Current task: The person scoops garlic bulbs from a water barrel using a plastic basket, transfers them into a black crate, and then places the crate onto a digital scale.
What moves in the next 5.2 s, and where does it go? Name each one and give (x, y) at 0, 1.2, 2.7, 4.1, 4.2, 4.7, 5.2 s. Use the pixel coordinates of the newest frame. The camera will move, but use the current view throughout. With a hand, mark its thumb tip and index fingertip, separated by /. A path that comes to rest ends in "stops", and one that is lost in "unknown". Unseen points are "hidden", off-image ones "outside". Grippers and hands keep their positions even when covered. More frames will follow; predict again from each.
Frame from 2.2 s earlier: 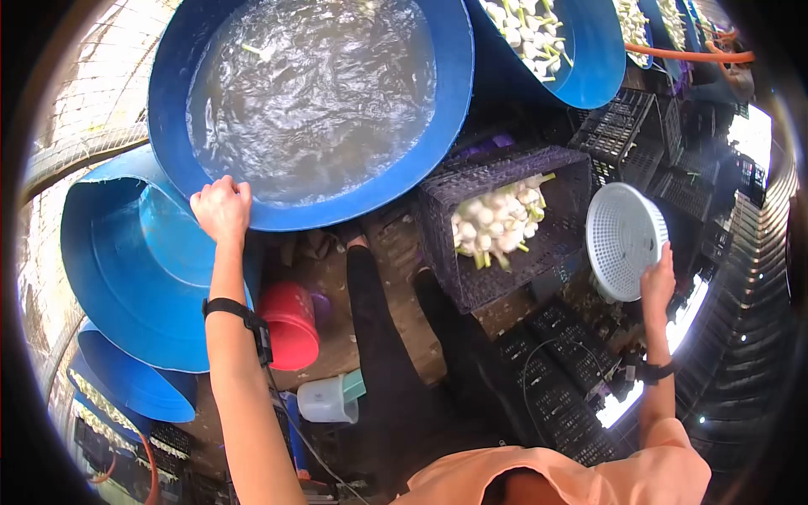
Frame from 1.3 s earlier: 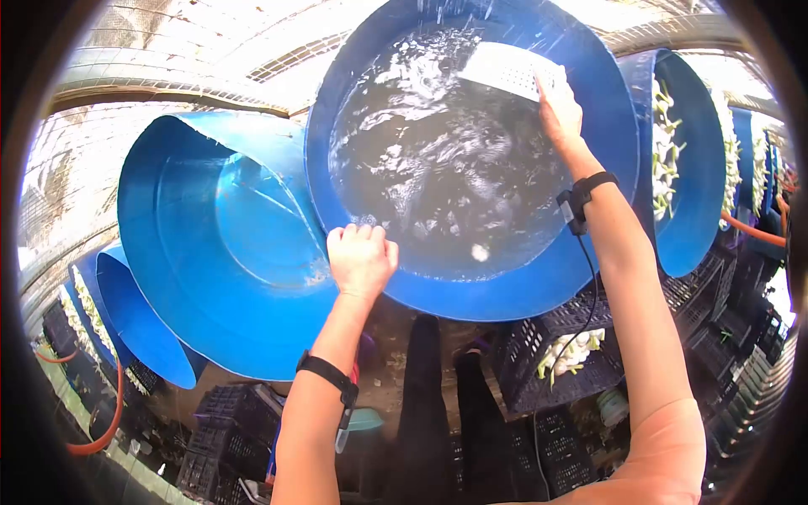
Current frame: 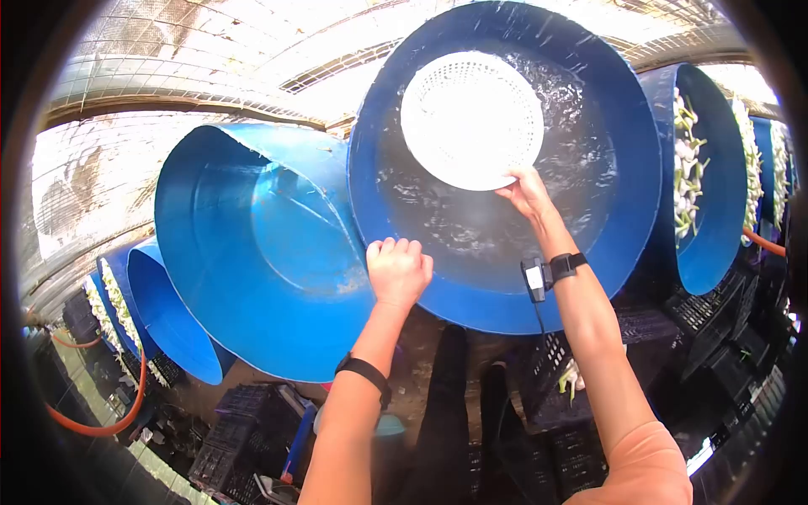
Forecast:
white plastic colander basket: (472, 120) (674, 243) (529, 127) (514, 280) (509, 293) (524, 311) (609, 275)
handful of garlic bulbs: hidden hidden hidden (506, 235) (500, 249) (456, 252) (535, 371)
left hand: (418, 252)/(413, 258) (624, 391)/(617, 380) (453, 258)/(434, 267) (504, 280)/(484, 259) (496, 271)/(462, 248) (473, 218)/(462, 211) (535, 360)/(544, 347)
right hand: (505, 170)/(496, 161) (694, 307)/(701, 282) (541, 136)/(543, 136) (563, 318)/(557, 293) (557, 331)/(557, 299) (542, 355)/(574, 311) (619, 317)/(628, 283)

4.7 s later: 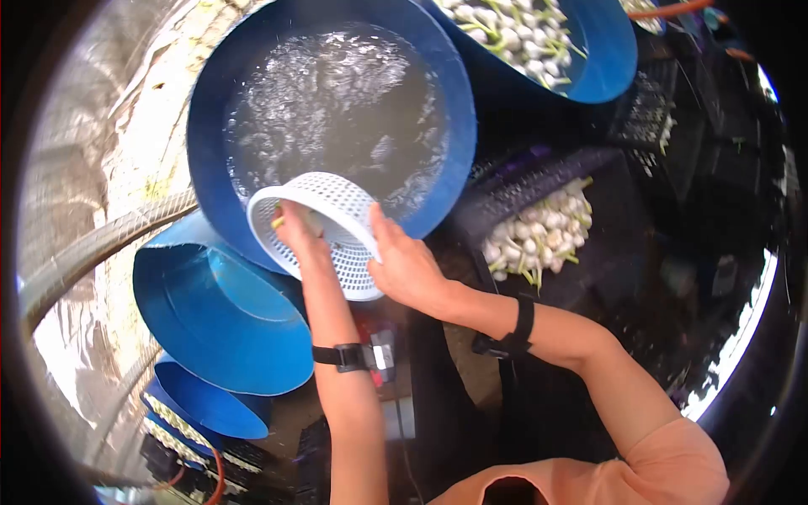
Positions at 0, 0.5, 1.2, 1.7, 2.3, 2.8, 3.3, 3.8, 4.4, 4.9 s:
white plastic colander basket: (318, 235) (373, 153) (322, 56) (350, 107) (300, 127) (271, 114) (332, 65) (355, 108) (303, 184) (339, 154)
handful of garlic bulbs: (295, 223) (351, 278) hidden hidden hidden hidden hidden hidden hidden hidden
left hand: (281, 193)/(285, 193) (333, 268)/(343, 253) (303, 242)/(292, 241) (288, 225)/(285, 242) (287, 226)/(284, 243) (288, 227)/(286, 245) stops
right hand: (377, 260)/(383, 204) (436, 177)/(439, 140) (379, 44)/(364, 8) (365, 97)/(360, 78) (327, 124)/(328, 108) (301, 79)/(273, 80) (355, 72)/(338, 65) (380, 106)/(366, 90) (325, 174)/(332, 171) (365, 156)/(357, 166)

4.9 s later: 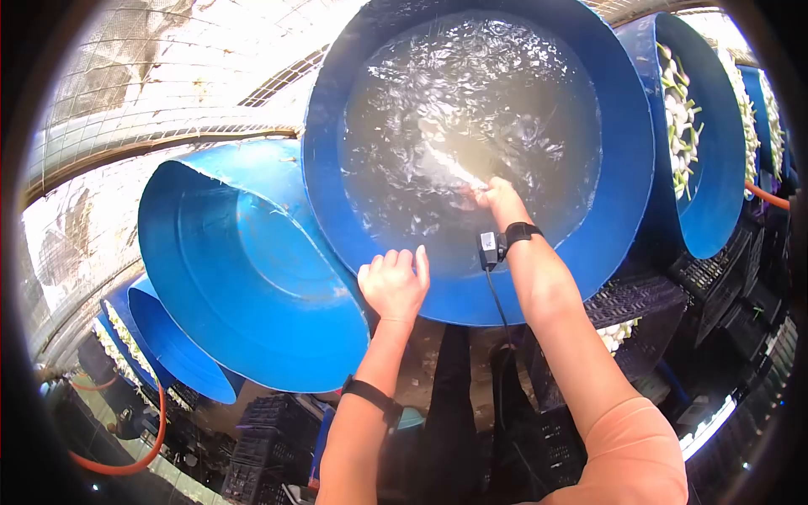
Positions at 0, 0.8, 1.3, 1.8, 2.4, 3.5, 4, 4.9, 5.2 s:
white plastic colander basket: (452, 162) (552, 132) (519, 143) (436, 179) hidden (429, 142) (538, 168) (640, 183) (631, 187)
left hand: (418, 248)/(408, 270) (416, 247)/(407, 271) (414, 248)/(406, 270) (418, 248)/(409, 270) (415, 250)/(408, 271) (415, 249)/(408, 269) (417, 248)/(406, 256) (565, 360)/(565, 355) (608, 395)/(603, 377)
right hand: (479, 179)/(465, 185) (589, 168)/(601, 147) (534, 166)/(533, 149) (466, 181)/(469, 177) (503, 89)/(504, 73) (476, 167)/(471, 158) (593, 208)/(587, 186) (675, 251)/(673, 227) (661, 257)/(649, 237)

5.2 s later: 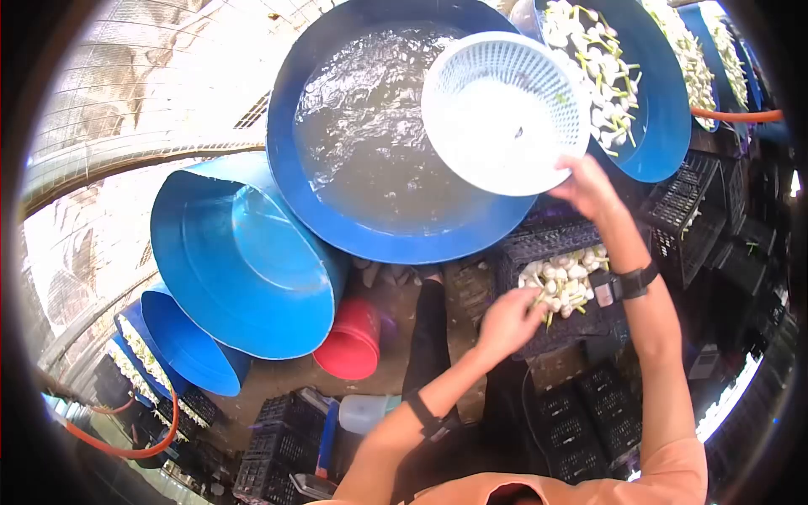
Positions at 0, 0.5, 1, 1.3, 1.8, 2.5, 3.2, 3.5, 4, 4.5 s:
white plastic colander basket: (506, 114) (426, 155) (416, 178) (411, 181) (410, 154) (439, 122) (274, 132) (274, 156) (551, 305) (683, 364)
left hand: (544, 305)/(537, 290) (386, 218)/(369, 205) (395, 210)/(390, 199) (407, 207)/(402, 196) (377, 215)/(369, 230) (372, 216)/(365, 233) (372, 218)/(365, 232) (376, 222)/(366, 233) (511, 362)/(505, 332) (659, 396)/(657, 375)
right hand: (556, 163)/(545, 152) (471, 168)/(472, 164) (461, 166)/(469, 160) (420, 206)/(430, 197) (458, 137)/(449, 151) (501, 103)/(483, 111) (348, 90)/(327, 110) (339, 119)/(328, 144) (539, 371)/(541, 365) (675, 388)/(669, 382)

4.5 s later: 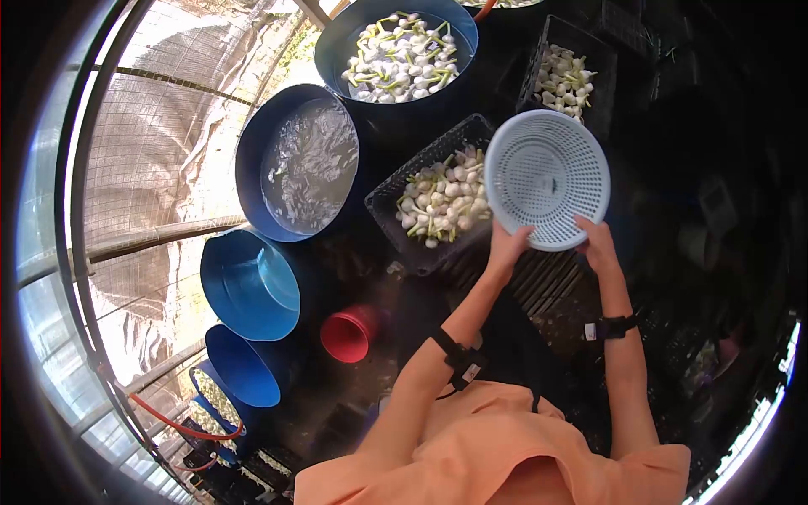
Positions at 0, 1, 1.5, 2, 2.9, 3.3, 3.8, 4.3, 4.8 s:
white plastic colander basket: (547, 179) (637, 184) (616, 93) (581, 80) (486, 17) outside (388, 31) (356, 30) (389, 91)
left hand: (528, 225)/(515, 208) (500, 181)/(497, 169) (449, 231)/(443, 228) (459, 215)/(448, 213) (431, 193)/(429, 190) (377, 106)/(371, 125) (373, 99)/(367, 108) stops
right hand: (578, 213)/(573, 215) (637, 220)/(640, 218) (634, 122)/(631, 119) (605, 103)/(600, 99) (523, 29)/(521, 24) outside (413, 29)/(397, 22) (381, 22)/(364, 17) (404, 73)/(395, 71)

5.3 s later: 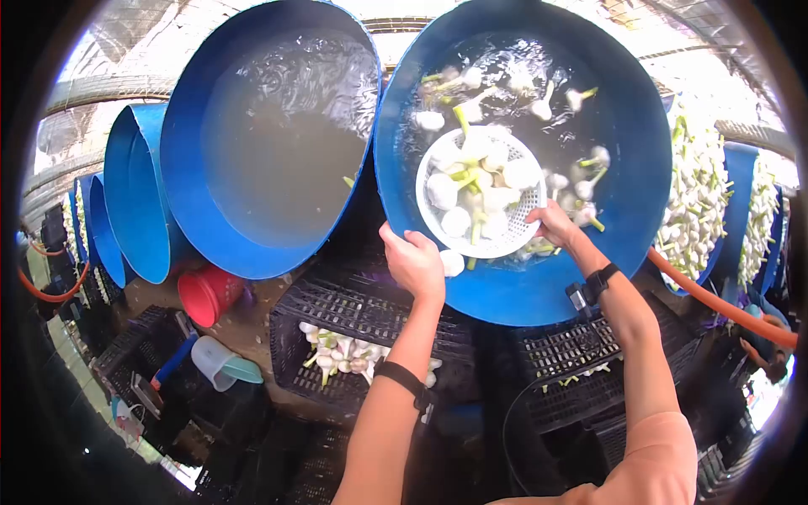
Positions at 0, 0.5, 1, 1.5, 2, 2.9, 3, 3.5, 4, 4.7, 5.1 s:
white plastic colander basket: (481, 192) (544, 230) (333, 396) (392, 335) (633, 144) (497, 197) (484, 194) (494, 180) (499, 282) (369, 386) (572, 244)
scoop of garlic bulbs: (477, 187) (560, 193) (351, 381) (343, 358) hidden hidden hidden hidden hidden hidden hidden
scoop of garlic bulbs: hidden hidden hidden hidden hidden (503, 201) (491, 199) (493, 173) (510, 266) (371, 380) (388, 373)
left hand: (407, 232)/(390, 224) (370, 330)/(352, 300) (293, 401)/(314, 377) (333, 371)/(314, 360) (320, 356)/(312, 348) (319, 360)/(309, 356) (317, 359)/(308, 355) (322, 356)/(308, 352) (316, 375)/(299, 368) (331, 388)/(324, 371) (338, 370)/(314, 354)
right hand: (527, 218)/(520, 204) (596, 306)/(598, 270) (385, 417)/(374, 412) (443, 394)/(460, 369) (681, 194)/(698, 163) (537, 201)/(531, 185) (525, 205)/(519, 192) (541, 216)/(536, 196) (544, 361)/(548, 325) (414, 427)/(432, 416) (576, 335)/(613, 294)

